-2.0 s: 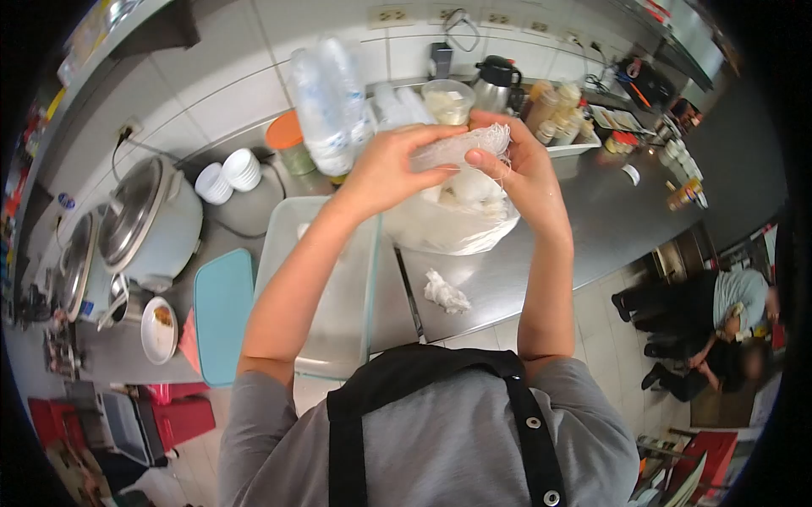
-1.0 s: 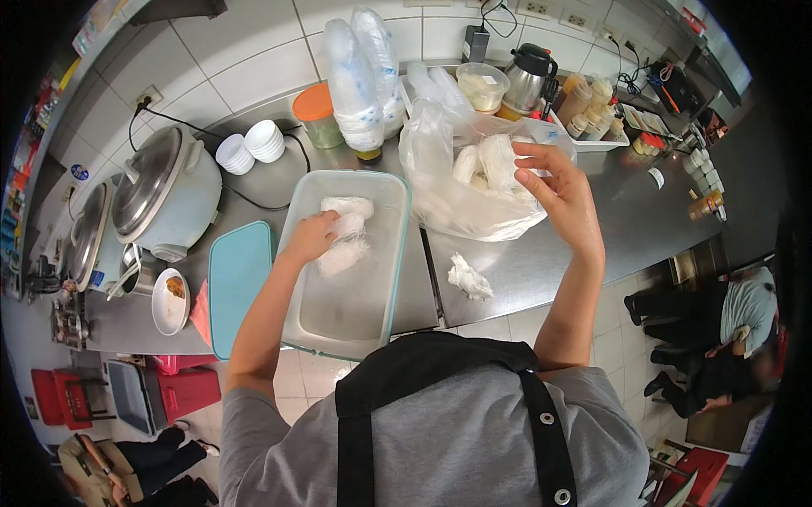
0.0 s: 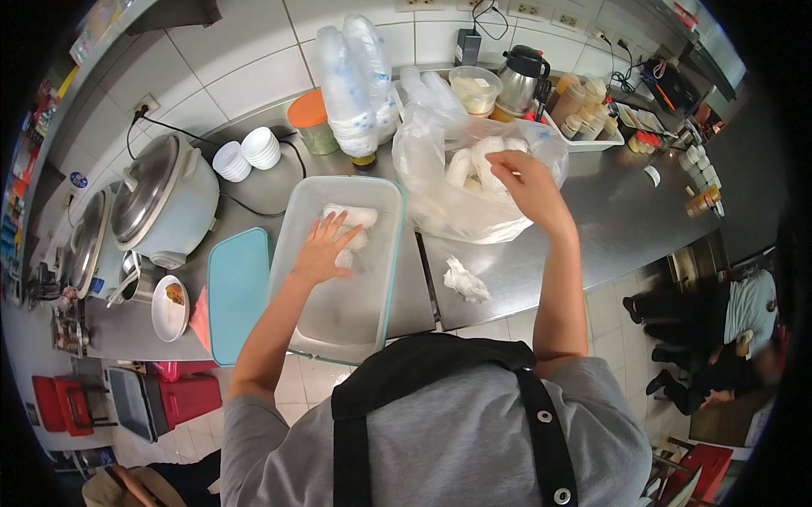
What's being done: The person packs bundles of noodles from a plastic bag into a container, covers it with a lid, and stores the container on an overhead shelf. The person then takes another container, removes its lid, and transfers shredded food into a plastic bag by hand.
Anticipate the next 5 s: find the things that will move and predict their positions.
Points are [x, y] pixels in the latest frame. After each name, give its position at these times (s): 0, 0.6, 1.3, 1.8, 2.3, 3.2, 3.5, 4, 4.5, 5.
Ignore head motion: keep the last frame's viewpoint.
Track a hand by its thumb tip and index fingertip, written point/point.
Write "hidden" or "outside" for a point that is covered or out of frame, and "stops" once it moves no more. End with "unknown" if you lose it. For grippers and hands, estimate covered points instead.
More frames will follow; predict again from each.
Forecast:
white noodle bundle: hidden hidden [477, 160] [505, 138] [331, 270] [319, 281] stops
white noodle bundle: hidden hidden hidden [508, 152] [332, 281] [314, 297] [316, 299] [317, 306] stops
left hand: [352, 270]/[360, 228] [370, 266]/[371, 226] [329, 287]/[337, 230] [305, 294]/[295, 255] [265, 295]/[261, 276] [295, 303]/[298, 295] [302, 306]/[307, 289] [313, 285]/[319, 274] [321, 283]/[316, 273] [311, 306]/[321, 297]
right hand: [494, 169]/[490, 157] [529, 146]/[528, 140] [467, 181]/[500, 157] [507, 143]/[509, 141] [351, 295]/[342, 249] [390, 199]/[391, 182] [493, 191]/[488, 173] [495, 201]/[484, 182] [487, 200]/[485, 180] [487, 194]/[486, 177]

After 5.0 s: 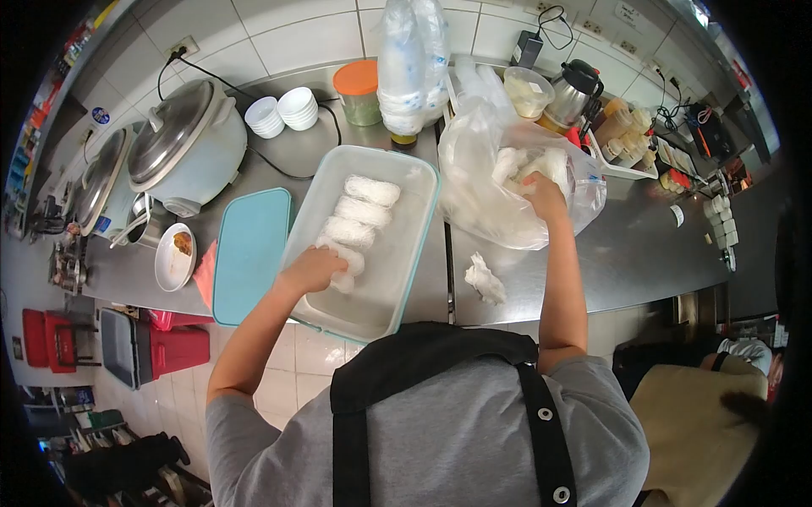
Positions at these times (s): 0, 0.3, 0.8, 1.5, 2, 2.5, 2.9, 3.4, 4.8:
white noodle bundle: hidden [540, 176] [541, 181] [417, 207] [316, 301] stops
white noodle bundle: hidden hidden hidden hidden hidden hidden hidden [530, 160] [310, 304]
left hand: [326, 279]/[338, 271] [334, 266]/[338, 262] [333, 273]/[340, 261] [282, 267]/[272, 255] [273, 296]/[266, 289] [299, 288]/[293, 288] [322, 298]/[307, 301] [316, 298]/[313, 302] [270, 292]/[267, 268]
right hand: [524, 199]/[526, 181] [531, 192]/[534, 176] [540, 179]/[552, 163] [470, 197]/[469, 166] [336, 315]/[327, 293] [389, 262]/[399, 250] [512, 168]/[502, 152] [533, 170]/[538, 146] [322, 309]/[305, 283]

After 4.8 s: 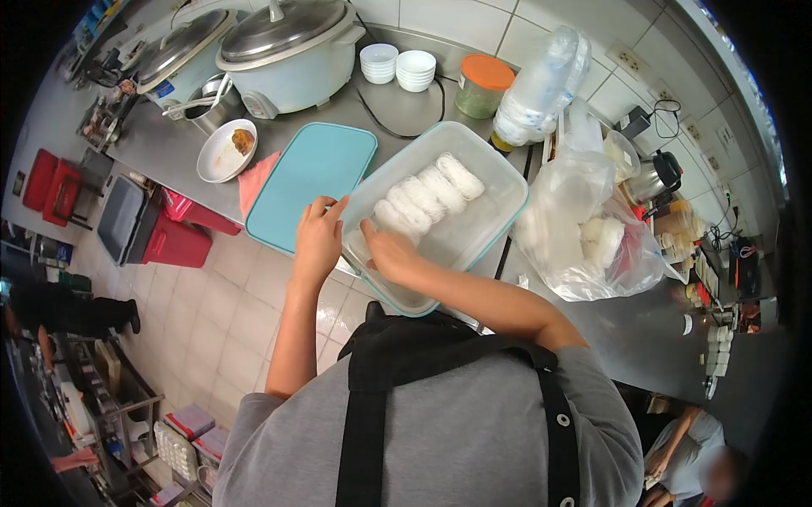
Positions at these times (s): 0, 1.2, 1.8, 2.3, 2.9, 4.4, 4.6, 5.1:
white noodle bundle: [365, 253] [393, 250] stops
white noodle bundle: hidden [613, 237] [598, 177] [478, 220] [482, 229] stops
left hand: [337, 224]/[346, 199] [344, 212]/[350, 195] [347, 226]/[349, 196] [346, 230]/[348, 197] [336, 225]/[350, 195] [333, 214]/[354, 185] stops
right hand: [374, 263]/[369, 231] [615, 242]/[629, 229] [599, 204]/[612, 154] [490, 211]/[466, 210] [587, 241]/[588, 224] [593, 232]/[614, 216] [585, 245]/[606, 221] [584, 249]/[596, 217]

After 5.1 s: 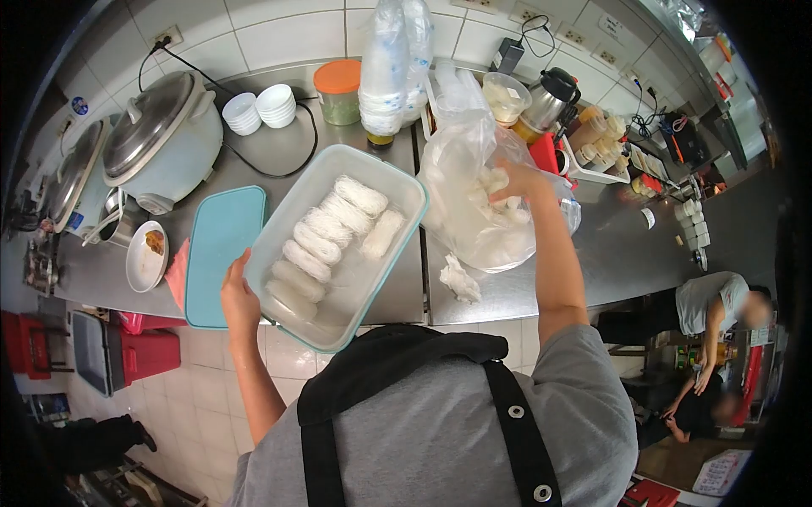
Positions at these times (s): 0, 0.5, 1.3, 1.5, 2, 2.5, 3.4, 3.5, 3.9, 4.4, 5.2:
white noodle bundle: hidden hidden [521, 211] [548, 198] [366, 250] [360, 272] stops
white noodle bundle: hidden hidden [503, 182] [517, 153] [304, 267] [306, 290] [341, 320] stops
white noodle bundle: hidden hidden hidden hidden hidden hidden hidden hidden [501, 194] [523, 179] [550, 161]
left hand: [240, 284]/[246, 250] [241, 283]/[246, 250] [242, 281]/[242, 250] [274, 256]/[261, 220] [316, 277]/[293, 249] [314, 302]/[303, 269] [348, 313]/[340, 302] [343, 314]/[334, 305] [344, 304]/[332, 294] [310, 291]/[302, 283] [332, 292]/[330, 280]
right hand: [498, 202]/[499, 166] [499, 173]/[508, 165] [514, 189]/[529, 169] [536, 177]/[550, 147] [345, 248]/[346, 225] [348, 268]/[349, 259] [518, 202]/[505, 190] [505, 206]/[497, 183] [495, 208]/[506, 180] [518, 186]/[529, 162] [560, 142]/[570, 140]

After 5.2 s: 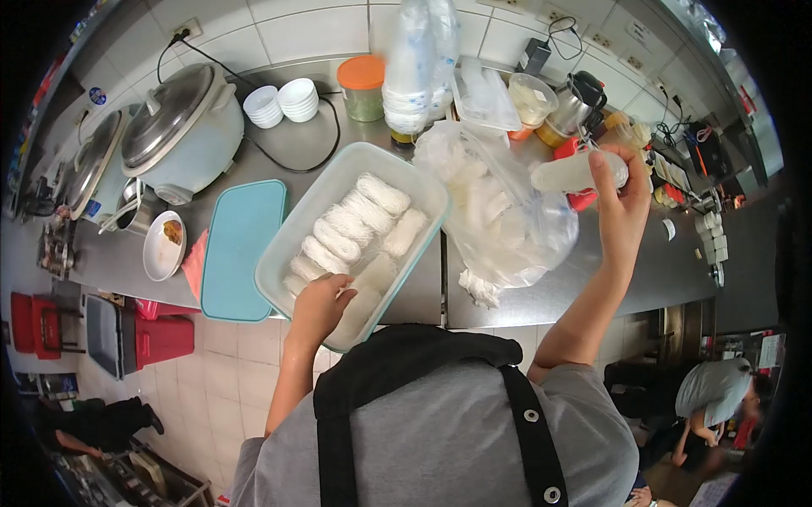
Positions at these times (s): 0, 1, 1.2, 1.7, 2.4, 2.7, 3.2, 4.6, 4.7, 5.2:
white noodle bundle: [577, 172] [373, 156] [374, 156] [272, 165] [371, 242] [379, 244] [373, 250] stops
white noodle bundle: hidden hidden [468, 214] [414, 190] [409, 227] stops
left hand: [350, 292]/[348, 280] [397, 185]/[357, 145] [395, 183]/[358, 147] [297, 177]/[257, 160] [371, 266]/[353, 244] [372, 263]/[352, 229] [371, 271]/[368, 232] [374, 294]/[376, 262] stops
right hand: [589, 153]/[598, 152] [475, 234]/[473, 194] [479, 235]/[477, 204] [453, 208]/[431, 176] [421, 206]/[411, 194] [505, 182]/[502, 182] [481, 206]/[474, 189] [409, 164]/[411, 153] [466, 158]/[468, 151] [502, 215]/[474, 185]

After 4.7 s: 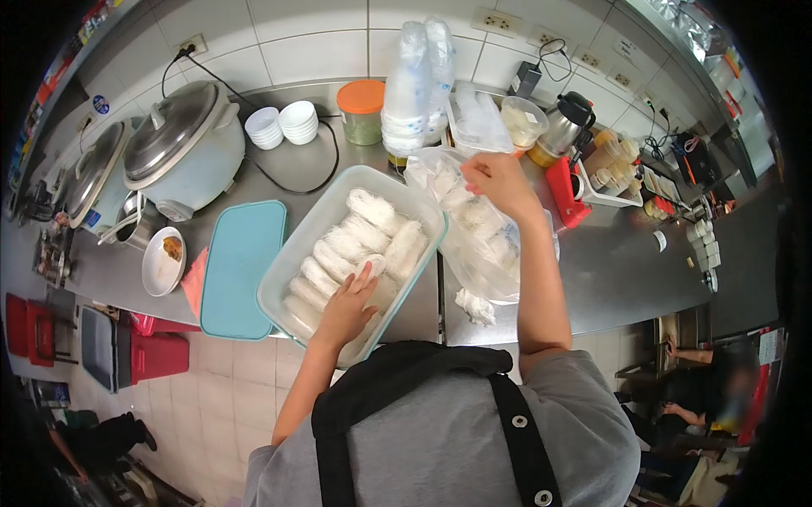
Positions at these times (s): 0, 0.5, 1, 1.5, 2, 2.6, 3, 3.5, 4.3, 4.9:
white noodle bundle: hidden hidden hidden [501, 205] [492, 208] [504, 202] [517, 196] [520, 197] [486, 187] [424, 181]
left hand: [374, 312]/[376, 281] [374, 314]/[375, 282] [375, 314]/[376, 282] [373, 314]/[377, 282] [374, 314]/[377, 284] [373, 312]/[377, 284] [373, 312]/[377, 284] [373, 313]/[377, 285] [455, 283]/[429, 202] [434, 178]/[440, 175]
right hand: [462, 181]/[464, 174] [496, 235]/[469, 206] [484, 228]/[469, 204] [505, 221]/[497, 190] [493, 219]/[504, 190] [497, 209]/[511, 180] [506, 203]/[522, 178] [508, 202]/[525, 181] [476, 199]/[501, 172] [489, 184]/[490, 171]

